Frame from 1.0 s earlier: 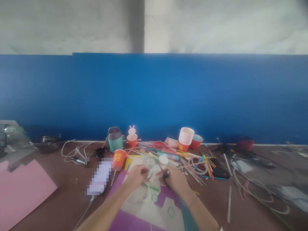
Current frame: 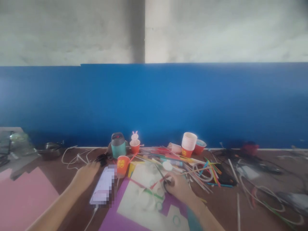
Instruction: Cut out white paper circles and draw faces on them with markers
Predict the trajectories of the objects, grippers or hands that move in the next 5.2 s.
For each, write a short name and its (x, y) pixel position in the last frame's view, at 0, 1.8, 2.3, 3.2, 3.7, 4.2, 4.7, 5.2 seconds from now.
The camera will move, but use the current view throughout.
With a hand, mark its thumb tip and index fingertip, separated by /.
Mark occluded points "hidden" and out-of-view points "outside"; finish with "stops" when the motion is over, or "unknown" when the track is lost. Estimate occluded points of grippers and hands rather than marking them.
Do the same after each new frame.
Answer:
black and silver marker: hidden (170, 180) (189, 174) (175, 163) (169, 173) (148, 199) (152, 184) (155, 176)
white paper circle: (143, 201) hidden hidden hidden hidden (143, 209) (146, 205) (144, 196)
right hand: (170, 186)/(165, 180) (163, 176)/(167, 184) (178, 164)/(174, 163) (175, 168)/(169, 159) (166, 174)/(160, 167) (148, 212)/(139, 194) (156, 195)/(145, 180) (153, 178)/(149, 173)

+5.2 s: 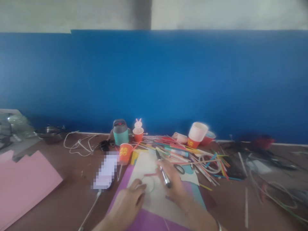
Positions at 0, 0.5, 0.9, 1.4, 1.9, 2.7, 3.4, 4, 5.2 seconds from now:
black and silver marker: (163, 169) (157, 176) (158, 177) (178, 157) (176, 162) (159, 169) (160, 168) (160, 168) (164, 172)
left hand: (140, 195)/(148, 189) (142, 197)/(150, 197) (141, 197)/(150, 195) (141, 198)/(150, 196) (142, 198)/(151, 194) (142, 198)/(151, 189) (143, 198)/(152, 192) stops
right hand: (158, 169)/(153, 163) (153, 190)/(149, 174) (163, 188)/(151, 175) (183, 168)/(172, 152) (172, 160)/(167, 154) (158, 164)/(157, 169) (159, 163)/(157, 170) (159, 164)/(156, 170) (156, 170)/(159, 176)

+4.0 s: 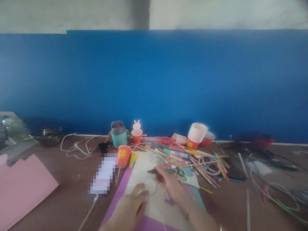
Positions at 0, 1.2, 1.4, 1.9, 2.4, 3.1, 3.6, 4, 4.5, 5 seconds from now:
black and silver marker: (159, 171) (163, 175) (163, 175) (164, 172) (163, 173) (161, 177) (162, 174) (160, 178) stops
right hand: (158, 166)/(155, 173) (154, 173)/(158, 179) (154, 173)/(158, 178) (156, 170)/(159, 175) (155, 172)/(158, 177) (153, 177)/(155, 181) (154, 173)/(157, 178) (153, 179)/(155, 182) stops

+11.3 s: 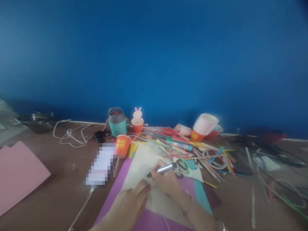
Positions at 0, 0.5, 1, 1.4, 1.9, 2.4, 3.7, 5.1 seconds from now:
black and silver marker: (162, 170) (169, 168) stops
right hand: (153, 170)/(156, 173) (158, 165)/(162, 171) (158, 167)/(163, 173) (158, 168)/(162, 173) (157, 168)/(161, 173) stops

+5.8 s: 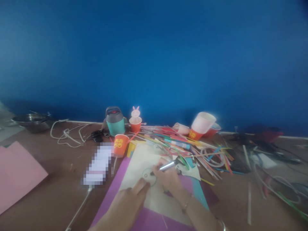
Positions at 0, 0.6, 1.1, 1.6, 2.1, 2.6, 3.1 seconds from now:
left hand: (136, 200)/(149, 185) (137, 199)/(150, 186) (136, 200)/(150, 186) (135, 201)/(150, 186) (136, 201)/(150, 186) (138, 199)/(150, 186) (140, 193)/(149, 182)
right hand: (154, 167)/(159, 172) (159, 161)/(163, 166) (156, 166)/(159, 170) (155, 167)/(158, 171) (158, 165)/(162, 169) (157, 161)/(162, 169) (158, 160)/(163, 168)

